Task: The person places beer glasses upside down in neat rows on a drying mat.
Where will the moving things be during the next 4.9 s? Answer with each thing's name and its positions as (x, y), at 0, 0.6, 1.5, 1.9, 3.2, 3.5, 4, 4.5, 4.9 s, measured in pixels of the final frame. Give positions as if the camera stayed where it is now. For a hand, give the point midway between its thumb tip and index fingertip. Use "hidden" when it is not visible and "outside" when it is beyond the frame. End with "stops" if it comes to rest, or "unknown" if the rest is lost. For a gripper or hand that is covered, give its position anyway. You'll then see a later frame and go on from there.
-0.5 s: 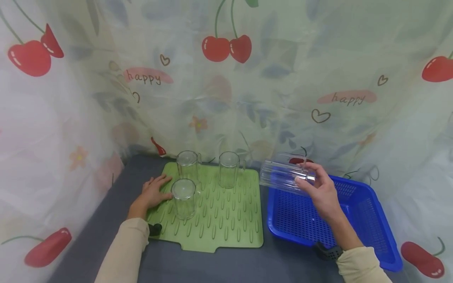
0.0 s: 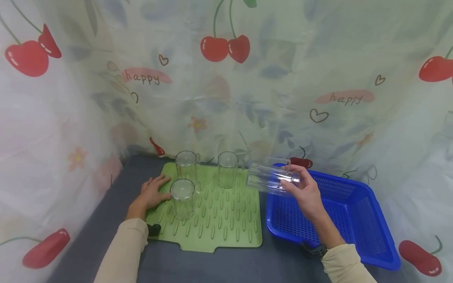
clear glass beer mug: (273, 179) (257, 184) (242, 195) (241, 196) (241, 197) (240, 197) (241, 196) (240, 195) (236, 194)
left hand: (174, 184) (174, 184) (174, 184) (173, 184) (213, 168) (225, 178) (231, 191) (231, 190) (228, 188)
right hand: (282, 174) (266, 178) (251, 187) stops

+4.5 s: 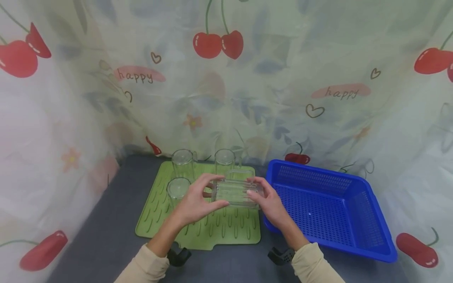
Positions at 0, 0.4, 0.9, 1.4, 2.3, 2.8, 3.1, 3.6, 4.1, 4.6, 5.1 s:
clear glass beer mug: (236, 193) (232, 192) (232, 191) (226, 195) (224, 196) (223, 200) stops
left hand: (227, 188) (224, 186) (226, 184) (227, 186) (195, 162) (167, 160) (169, 173) (170, 185) stops
right hand: (247, 183) (246, 184) (240, 193) (229, 197) (227, 196) (225, 200) stops

